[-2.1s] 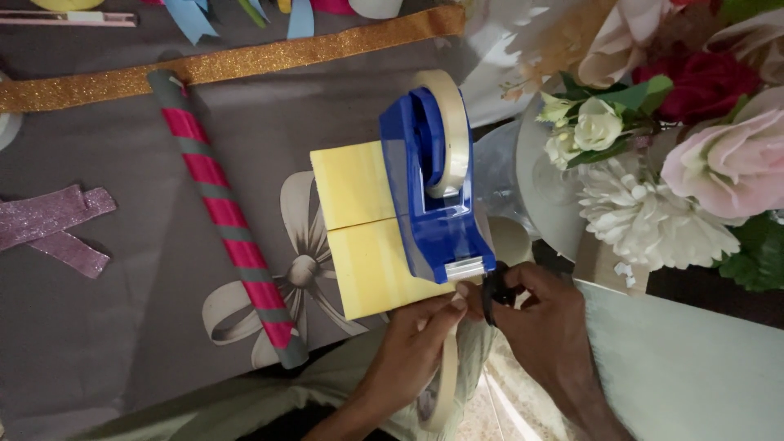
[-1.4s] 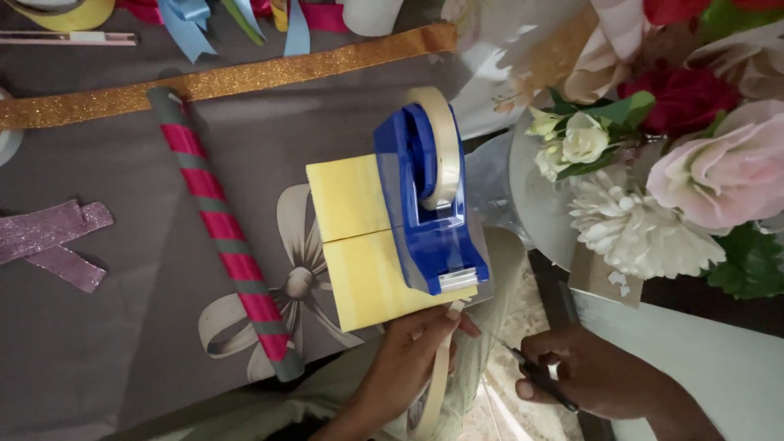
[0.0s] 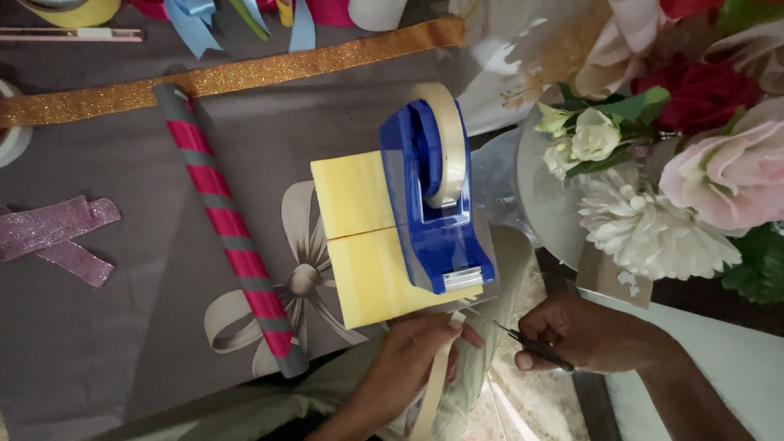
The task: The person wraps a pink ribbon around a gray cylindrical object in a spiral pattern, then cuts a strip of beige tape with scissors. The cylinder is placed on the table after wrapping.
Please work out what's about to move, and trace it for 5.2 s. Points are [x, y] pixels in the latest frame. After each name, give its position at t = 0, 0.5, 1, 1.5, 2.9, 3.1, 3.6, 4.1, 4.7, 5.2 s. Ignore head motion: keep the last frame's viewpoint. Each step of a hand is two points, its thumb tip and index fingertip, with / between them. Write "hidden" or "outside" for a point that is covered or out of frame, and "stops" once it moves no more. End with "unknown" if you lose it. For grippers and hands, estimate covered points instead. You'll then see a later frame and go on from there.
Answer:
black-handled scissors: [521, 338] [534, 328] [497, 295] [494, 295] [518, 344] [516, 340] [517, 338] [544, 352] [502, 303] [489, 292]
left hand: [459, 317]/[480, 348] [457, 314]/[478, 342] [455, 312]/[479, 332] [451, 308]/[478, 320] [452, 312]/[472, 345] [452, 311]/[473, 346] [452, 319]/[473, 346] [452, 332]/[466, 366] [448, 314]/[468, 333] [448, 307]/[440, 366]
right hand: [509, 363]/[556, 359] [511, 342]/[523, 343] [468, 305]/[486, 302] [457, 301]/[485, 310] [505, 364]/[552, 360] [503, 361]/[551, 353] [506, 360]/[551, 351] [533, 366]/[548, 369] [475, 308]/[493, 313] [454, 303]/[491, 294]

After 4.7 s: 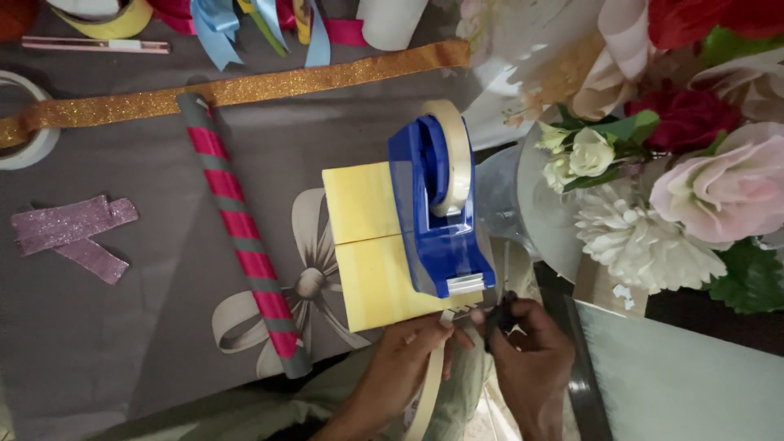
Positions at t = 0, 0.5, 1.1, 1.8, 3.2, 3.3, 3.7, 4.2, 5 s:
black-handled scissors: [503, 311] [491, 299] [491, 298] [518, 360] [524, 363] [529, 351] [514, 316] [488, 306] [488, 300]
beige tape roll: [426, 392] [425, 391] [421, 392] [419, 388] [409, 398] [411, 394] stops
left hand: [452, 319]/[470, 338] [452, 312]/[443, 369] [445, 321]/[463, 357] [445, 315]/[464, 351] [439, 329]/[459, 371] [440, 322]/[460, 363] [440, 316]/[462, 352] [441, 315]/[456, 352] [436, 315]/[455, 355]
right hand: [477, 315]/[494, 321] [458, 309]/[493, 301] [461, 312]/[494, 301] [507, 385]/[540, 382] [518, 388]/[538, 392] [517, 367]/[540, 377] [493, 317]/[498, 329] [459, 310]/[494, 295] [448, 311]/[493, 296]

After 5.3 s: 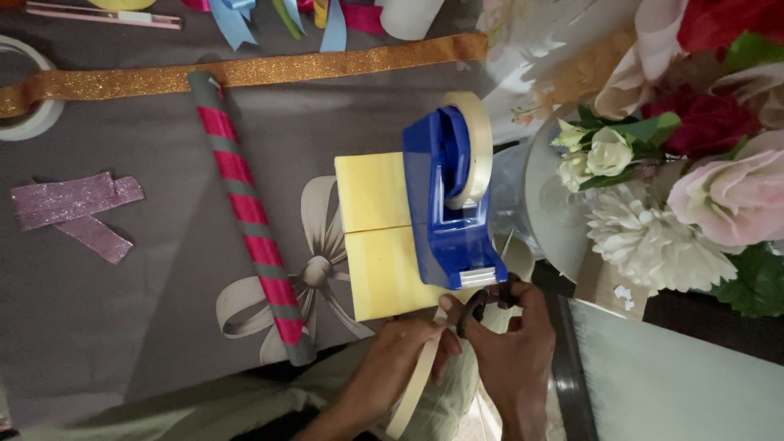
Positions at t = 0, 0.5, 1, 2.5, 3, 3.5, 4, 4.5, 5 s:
black-handled scissors: [492, 294] [518, 371] [511, 361] [504, 349] [534, 365] [505, 312] [489, 308] [487, 303] [486, 303]
left hand: [441, 322]/[456, 356] [436, 318]/[455, 354] [442, 314]/[457, 355] [437, 325]/[450, 364] [436, 320]/[454, 355] [435, 319]/[452, 352] [435, 316]/[452, 338] [431, 314]/[446, 346] [429, 315]/[436, 360]
right hand: [450, 301]/[494, 294] [498, 385]/[507, 358] [499, 388]/[527, 389] [492, 367]/[533, 370] [524, 370]/[520, 375] [466, 313]/[487, 311] [454, 312]/[499, 293] [446, 311]/[500, 283] [436, 305]/[495, 294]

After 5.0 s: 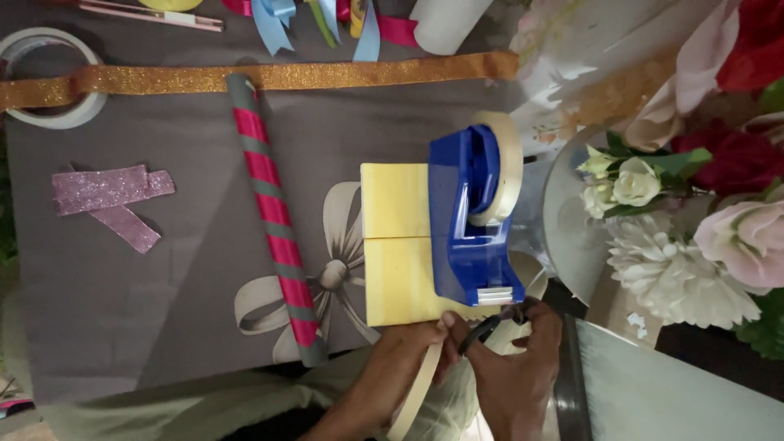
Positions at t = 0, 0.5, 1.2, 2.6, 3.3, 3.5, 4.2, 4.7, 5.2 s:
black-handled scissors: [500, 318] [503, 316] [513, 386] [506, 371] [505, 404] [514, 421] [376, 255] [378, 235] [357, 251]
beige tape roll: [415, 390] [413, 392] [413, 393] [408, 400] [395, 430] [386, 440] outside outside outside
left hand: [444, 327]/[447, 372] [442, 333]/[453, 374] [442, 333]/[454, 373] [443, 340]/[453, 380] [431, 382]/[438, 429] [425, 394]/outside [283, 401]/outside [227, 401]/outside [230, 408]/outside
right hand: [450, 317]/[509, 310] [455, 321]/[511, 309] [500, 411]/[522, 419] [497, 389]/[534, 389] [498, 434]/[530, 421] outside/[540, 440] [369, 275]/[415, 281] [359, 253]/[421, 250] [235, 404]/[239, 389]

